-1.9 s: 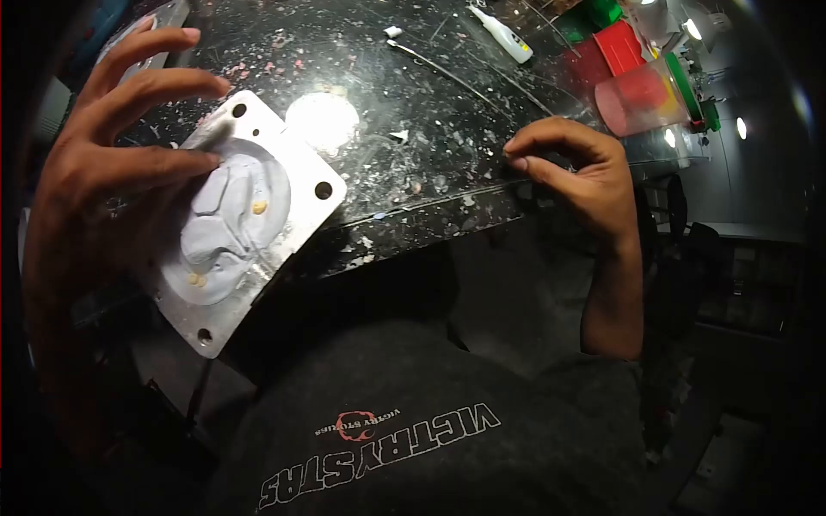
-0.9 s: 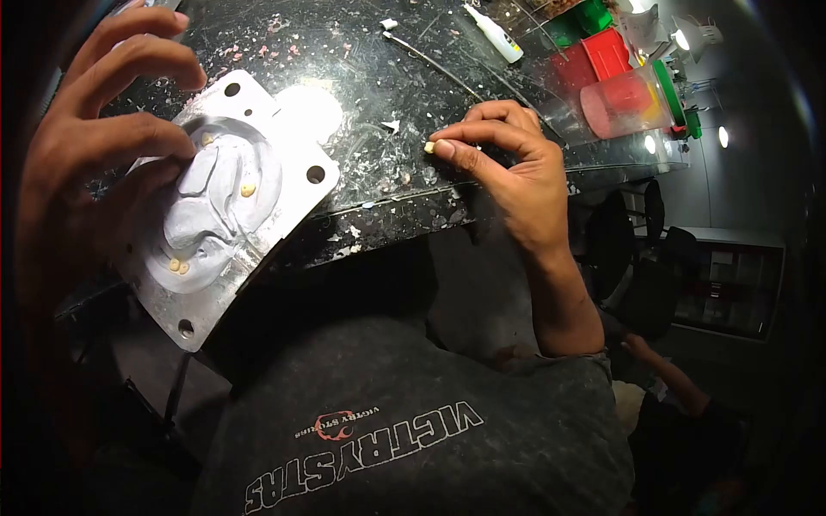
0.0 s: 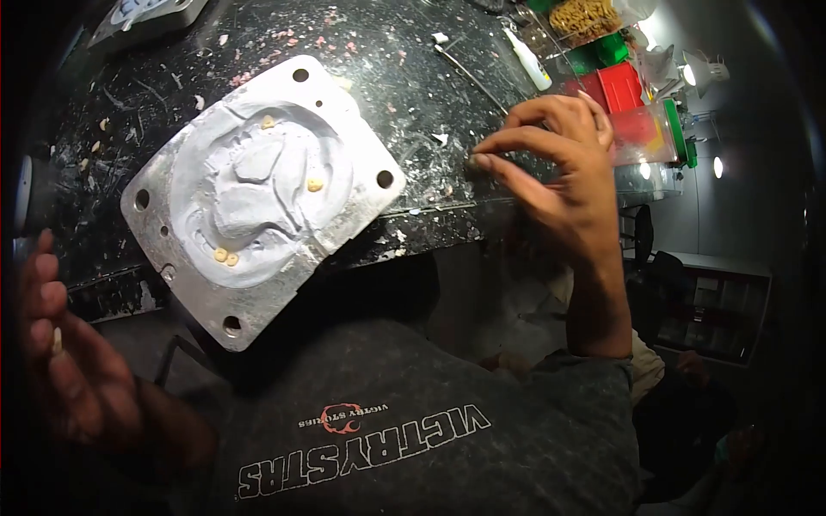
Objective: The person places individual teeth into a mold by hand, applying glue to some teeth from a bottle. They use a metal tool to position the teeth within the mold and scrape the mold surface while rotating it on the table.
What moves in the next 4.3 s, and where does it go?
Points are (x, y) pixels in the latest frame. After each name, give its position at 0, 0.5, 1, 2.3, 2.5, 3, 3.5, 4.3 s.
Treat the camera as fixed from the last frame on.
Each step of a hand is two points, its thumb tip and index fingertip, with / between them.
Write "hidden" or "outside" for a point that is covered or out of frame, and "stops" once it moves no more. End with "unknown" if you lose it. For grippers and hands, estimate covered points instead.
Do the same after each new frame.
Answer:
square metal mold with plaster insert: (262, 193) (251, 198) (241, 202) (200, 204) (200, 204) (200, 204) (234, 206) (269, 191)
ivory artificial front tooth: (471, 159) (255, 130) (241, 145) (175, 156) (157, 160) (179, 157) (205, 154) (237, 139)
ivory artificial front tooth: (57, 341) hidden hidden (129, 279) (78, 282) (125, 301) (306, 244) (469, 168)
yellowish artificial molar: (314, 184) (323, 183) (336, 181) (287, 184) (287, 184) hidden hidden (323, 177)
left hand: (65, 350)/(50, 319) (162, 290)/(141, 270) (182, 313)/(159, 297) (115, 287)/(114, 255) (66, 305)/(68, 258) (128, 322)/(96, 284) (162, 348)/(77, 236) (305, 327)/(121, 137)
right hand: (487, 161)/(490, 152) (294, 132)/(267, 92) (274, 135)/(246, 110) (261, 122)/(221, 86) (201, 162)/(153, 115) (166, 341)/(130, 292) (330, 251)/(330, 202) (475, 173)/(480, 161)

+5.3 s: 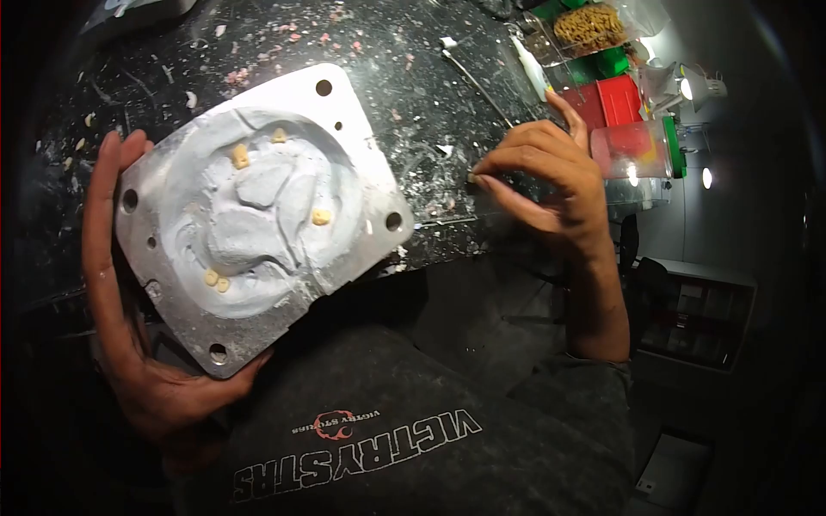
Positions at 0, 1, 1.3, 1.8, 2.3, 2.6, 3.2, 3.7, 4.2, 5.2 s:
square metal mold with plaster insert: (263, 212) (264, 218) (265, 221) (262, 222) (260, 222) (264, 224) (242, 221) (253, 233) (248, 239) (247, 229)
ivory artificial front tooth: (239, 155) (248, 167) (248, 168) (244, 170) (244, 166) (245, 174) (210, 187) (200, 247) (200, 275) (198, 263)
ivory artificial front tooth: (472, 177) (248, 156) (250, 156) (244, 161) (248, 163) (250, 165) (215, 177) (196, 234) (193, 266) (191, 259)
yellowish artificial molar: (320, 217) (319, 226) (319, 228) (317, 230) (320, 223) (327, 237) (422, 159) (476, 120) (517, 155) (491, 180)
left hand: (263, 341)/(103, 143) (251, 334)/(125, 158) (249, 338)/(133, 159) (251, 344)/(129, 161) (257, 344)/(146, 189) (256, 353)/(153, 207) (326, 356)/(139, 256) (297, 375)/(149, 301) (146, 301)/(67, 211) (163, 247)/(175, 191)
right hand: (484, 179)/(486, 167) (278, 156)/(273, 134) (285, 149)/(273, 125) (271, 148)/(282, 116) (269, 129)/(297, 111) (367, 148)/(389, 119) (332, 203)/(318, 177) (500, 136)/(496, 110) (536, 159)/(524, 142) (499, 187)/(498, 177)

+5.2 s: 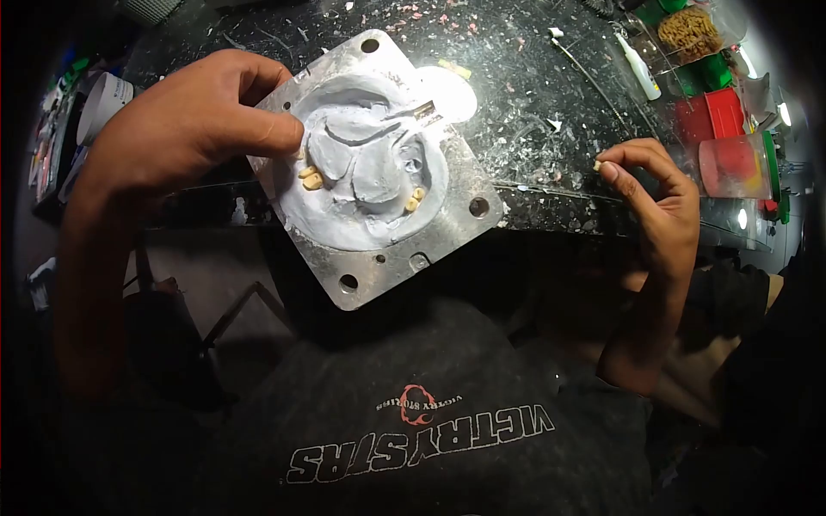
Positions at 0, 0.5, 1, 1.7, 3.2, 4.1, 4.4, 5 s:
square metal mold with plaster insert: (364, 165) (369, 167) (357, 166) (373, 160) (337, 173) (324, 159) (332, 157) (334, 157)
ivory artificial front tooth: (312, 182) (310, 181) (299, 182) (321, 166) (345, 222) (349, 203) (359, 199) (361, 201)
ivory artificial front tooth: (307, 173) (306, 172) (295, 172) (318, 156) (333, 224) (342, 203) (352, 199) (354, 201)
yellowish artificial molar: (598, 166) (593, 162) (593, 158) (575, 153) (403, 135) (341, 110) (359, 111) (360, 106)
left hand: (285, 151)/(304, 120) (295, 143)/(304, 133) (283, 149)/(308, 119) (298, 116)/(309, 95) (388, 300)/(241, 113) (330, 260)/(266, 48) (339, 258)/(276, 43) (344, 259)/(275, 45)
right hand: (603, 168)/(603, 159) (599, 165)/(600, 155) (603, 159)/(605, 155) (584, 151)/(587, 150) (423, 131)/(421, 95) (369, 102)/(339, 84) (388, 103)/(369, 83) (383, 99)/(366, 71)

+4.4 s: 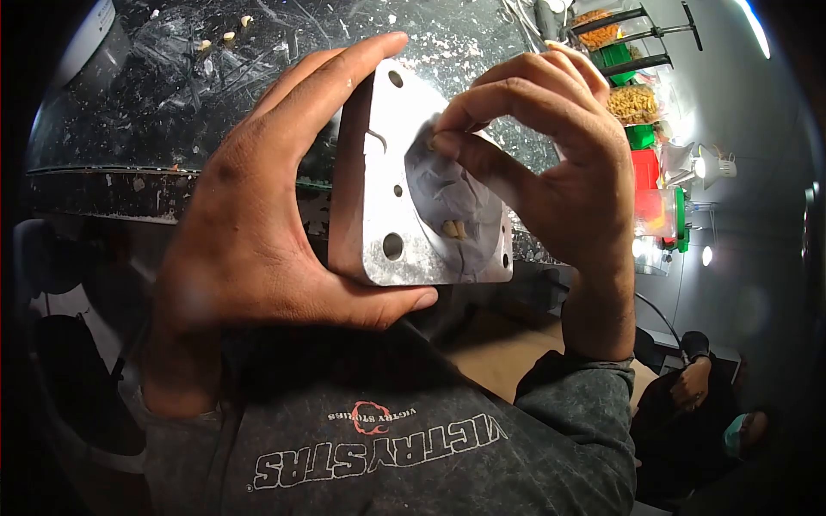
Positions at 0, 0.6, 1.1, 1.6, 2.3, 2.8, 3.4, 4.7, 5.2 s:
square metal mold with plaster insert: (432, 184) (433, 184) (428, 190) (423, 201) (419, 199) (421, 167) (418, 170) (429, 165) (432, 167)
ivory artificial front tooth: (460, 230) (460, 231) (449, 234) (442, 242) (434, 244) (405, 167) (421, 121) (425, 126) hidden
ivory artificial front tooth: (450, 228) (451, 230) (439, 233) (429, 243) (421, 244) (397, 159) (425, 114) (430, 120) hidden
yellowish artificial molar: (432, 142) (433, 137) (424, 146) (414, 155) (406, 160) (448, 111) hidden (481, 155) (483, 156)
left hand: (386, 280)/(405, 43) (394, 282)/(399, 43) (369, 279)/(400, 56) (388, 311)/(379, 57) (418, 257)/(370, 47) (378, 173)/(335, 13) (409, 292)/(395, 56) (407, 264)/(395, 64) (417, 269)/(381, 70)
right hand: (457, 143)/(464, 124) (451, 137)/(462, 112) (434, 147)/(449, 114) (517, 237)/(527, 201) (497, 268)/(506, 227) (479, 280)/(512, 185) (463, 86)/(458, 27) (410, 19)/outside (245, 23)/(227, 16)

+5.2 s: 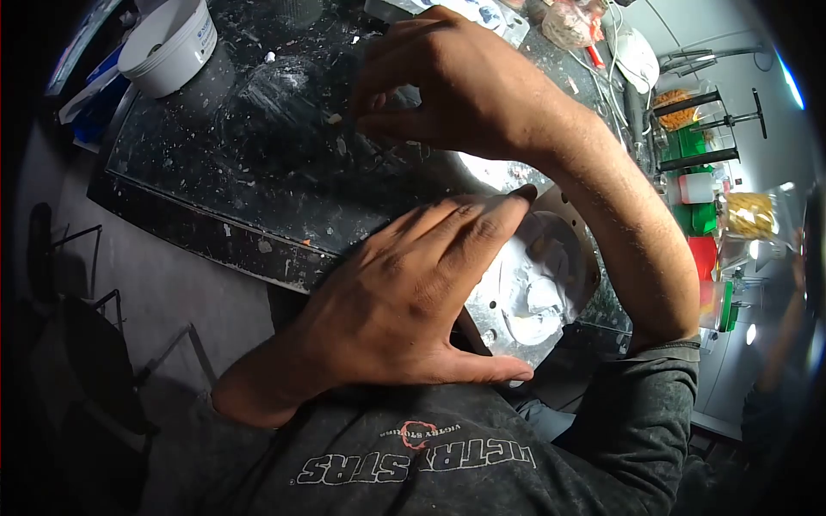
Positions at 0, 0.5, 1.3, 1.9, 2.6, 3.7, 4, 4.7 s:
square metal mold with plaster insert: (532, 281) (527, 280) (515, 258) stops
small white glue bottle: (654, 230) (654, 230) (654, 230) (654, 230) (654, 230) (654, 230) (654, 230) (660, 261)
yellowish artificial molar: (574, 280) (576, 280) (521, 303) stops
small ivory artificial tooth: hidden hidden hidden (559, 412) (517, 408) (621, 306) (611, 298) (611, 298)
left hand: (506, 364)/(511, 204) (494, 375)/(525, 195) (445, 315)/(435, 248) (552, 433)/(569, 406) (524, 424)/(539, 405) (469, 409)/(465, 390) (295, 298)/(313, 349) (283, 286)/(301, 331)
right hand: (381, 108)/(360, 92) (681, 217)/(688, 188) (569, 421)/(585, 400) (561, 410)/(572, 428) (536, 409)/(544, 417) (624, 322)/(629, 320) (657, 266)/(659, 274) (659, 266)/(665, 244)

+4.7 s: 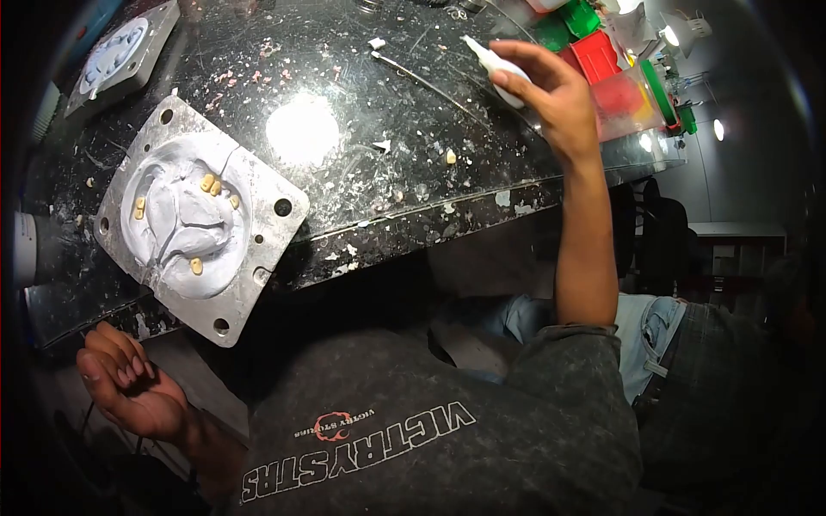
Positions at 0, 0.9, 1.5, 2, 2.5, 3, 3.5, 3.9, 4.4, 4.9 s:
square metal mold with plaster insert: (194, 219) (194, 219) (194, 219) (194, 219) (194, 219) (194, 219) (194, 219) (213, 206) (197, 218) (178, 227)
small white glue bottle: (501, 72) (483, 161) (500, 61) (500, 61) (500, 61) (500, 61) (500, 61) (500, 61) hidden hidden
ivory artificial front tooth: (206, 182) (206, 182) (206, 182) (206, 182) (206, 182) (206, 182) (206, 182) (237, 174) (208, 191) (203, 195)
ivory artificial front tooth: (216, 187) (216, 187) (216, 187) (216, 187) (216, 187) (216, 187) (216, 187) (244, 181) (215, 200) (209, 203)
yellowish artificial molar: (196, 266) (196, 266) (196, 266) (196, 266) (196, 266) (196, 266) (196, 266) (209, 250) (185, 268) (162, 273)
small ivory artificial tooth: (450, 157) (450, 157) (450, 157) (445, 159) (419, 318) (435, 241) (428, 162) (436, 157) (289, 121) (150, 178)
left hand: (84, 354)/(119, 377) (87, 357)/(122, 379) (118, 343)/(106, 322) (125, 376)/(118, 358) (396, 341)/(420, 307) (377, 355)/(396, 318) (270, 325)/(104, 237) (245, 314)/(108, 190) (213, 334)/(91, 197) (197, 335)/(88, 200)
right hand: (494, 76)/(490, 49) (480, 171)/(469, 136) (471, 152)/(470, 135) (454, 168)/(453, 151) (429, 335)/(424, 343) (444, 245)/(447, 231) (435, 154)/(438, 152) (442, 147)/(448, 148) (282, 126)/(270, 110) (136, 180)/(120, 175)

